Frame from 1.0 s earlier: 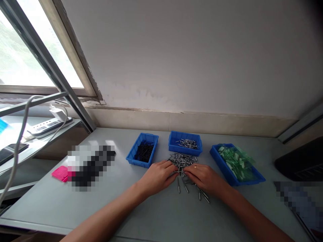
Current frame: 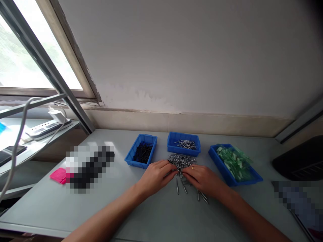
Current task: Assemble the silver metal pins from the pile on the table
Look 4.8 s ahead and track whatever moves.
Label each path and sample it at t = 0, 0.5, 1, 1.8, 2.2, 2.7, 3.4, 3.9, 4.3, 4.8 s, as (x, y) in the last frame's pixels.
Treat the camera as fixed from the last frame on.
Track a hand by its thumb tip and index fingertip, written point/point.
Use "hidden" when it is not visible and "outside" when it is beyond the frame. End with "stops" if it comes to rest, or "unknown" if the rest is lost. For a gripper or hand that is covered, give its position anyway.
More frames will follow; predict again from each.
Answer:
left hand: (176, 173)/(175, 172) (176, 172)/(174, 173) (177, 178)/(178, 178) (176, 174)/(177, 172) (178, 178)/(179, 176) (175, 173)/(175, 172) (176, 174)/(176, 174) (179, 180)/(181, 177) (174, 176)/(177, 174) (178, 178)/(181, 176)

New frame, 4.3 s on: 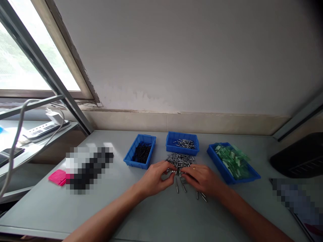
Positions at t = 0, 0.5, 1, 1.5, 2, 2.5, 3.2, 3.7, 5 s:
silver metal pin: (177, 171) (178, 173) (178, 170) (178, 171) (179, 177) (181, 178) (179, 170) (178, 167) hidden
left hand: (173, 175)/(176, 173) (176, 177)/(179, 176) (175, 173)/(176, 172) (174, 173)/(176, 173) (177, 178)/(179, 179) (179, 180)/(182, 178) (177, 175)/(177, 169) (174, 169)/(175, 169) (175, 192)/(178, 187)
right hand: (185, 177)/(181, 174) (184, 177)/(180, 175) (186, 173)/(182, 172) (186, 174)/(184, 173) (186, 180)/(182, 178) (183, 179)/(182, 179) (185, 174)/(181, 172) (187, 170)/(183, 168) (186, 169)/(179, 165)

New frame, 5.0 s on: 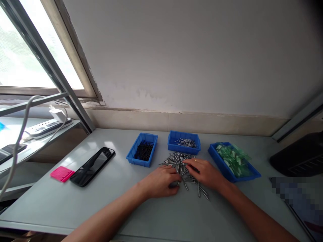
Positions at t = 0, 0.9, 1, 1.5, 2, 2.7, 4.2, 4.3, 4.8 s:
silver metal pin with thick end: (178, 184) (175, 170) (175, 170) (179, 172) (180, 171) (180, 172) (181, 174) (180, 172) (181, 170)
left hand: (177, 189)/(180, 185) (177, 170)/(177, 170) (176, 170)/(177, 170) (177, 174)/(179, 174) (177, 173)/(179, 174) (176, 178)/(178, 179) (180, 176)/(181, 175) (179, 174)/(181, 174) (177, 173)/(179, 173)
right hand: (188, 167)/(181, 163) (187, 170)/(185, 170) (188, 170)/(185, 170) (187, 174)/(183, 172) (184, 174)/(184, 177) (187, 174)/(183, 172) (184, 176)/(184, 180) (185, 175)/(183, 176) (189, 172)/(185, 170)

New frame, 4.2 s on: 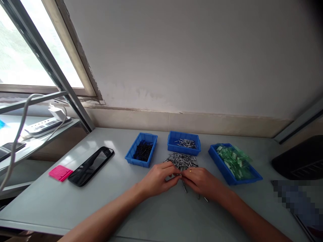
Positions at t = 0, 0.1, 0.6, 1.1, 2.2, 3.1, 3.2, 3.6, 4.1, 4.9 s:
silver metal pin with thick end: (180, 175) (180, 174) (180, 171) (181, 168) (189, 146) hidden hidden hidden hidden hidden
left hand: (179, 178)/(181, 177) (178, 176)/(180, 175) (176, 174)/(178, 174) (176, 171)/(177, 171) (175, 173)/(177, 172) (171, 171)/(169, 171) (171, 170)/(169, 171) (179, 174)/(178, 173) (177, 171)/(176, 172) (178, 173)/(178, 173)
right hand: (183, 178)/(184, 181) (185, 176)/(183, 177) (189, 174)/(185, 172) (190, 172)/(187, 171) (194, 159)/(192, 144) (189, 169)/(184, 168) (189, 169)/(183, 168) (187, 173)/(182, 171) (189, 170)/(186, 170) (188, 172)/(185, 172)

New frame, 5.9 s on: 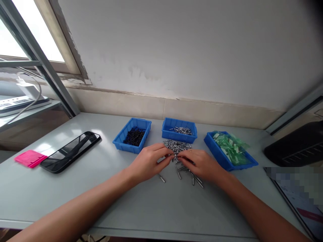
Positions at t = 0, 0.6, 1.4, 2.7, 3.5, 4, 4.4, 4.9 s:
silver metal pin: (176, 155) (175, 155) (176, 158) (176, 153) (182, 141) hidden hidden hidden
left hand: (172, 157)/(174, 157) (170, 158)/(172, 157) (171, 162)/(174, 162) (169, 155)/(171, 156) (169, 155)/(170, 152) (167, 160)/(170, 160) (162, 157)/(159, 161) (158, 174)/(149, 178)
right hand: (181, 160)/(177, 159) (183, 158)/(179, 158) (181, 163)/(176, 157) (184, 155)/(181, 153) (189, 148)/(186, 147) (187, 150)/(182, 146) (184, 157)/(178, 154) (183, 158)/(178, 157)

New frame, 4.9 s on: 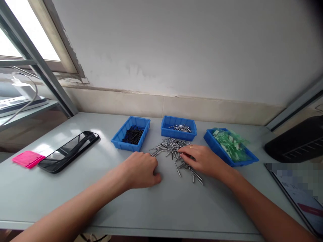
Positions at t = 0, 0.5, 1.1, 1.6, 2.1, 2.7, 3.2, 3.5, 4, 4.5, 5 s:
silver metal pin with thick end: hidden hidden (166, 161) (170, 160) (172, 155) (167, 156) (167, 155) (167, 154) (172, 153) (173, 151) (171, 154)
left hand: (157, 173)/(148, 177) (158, 175)/(155, 175) (167, 164)/(167, 165) (170, 162)/(168, 160) (167, 156)/(166, 157) (167, 156)/(166, 156) (167, 155)/(166, 155) (167, 154)/(166, 154) (167, 154)/(167, 153) (169, 153)/(169, 152) (168, 156)/(167, 157)
right hand: (183, 156)/(177, 155) (183, 156)/(177, 155) (180, 164)/(174, 160) (180, 162)/(175, 161) (183, 156)/(176, 151) (182, 162)/(180, 159) (182, 161)/(177, 158) (181, 163)/(176, 160) (180, 163)/(178, 162) (181, 163)/(178, 162) (182, 161)/(178, 159)

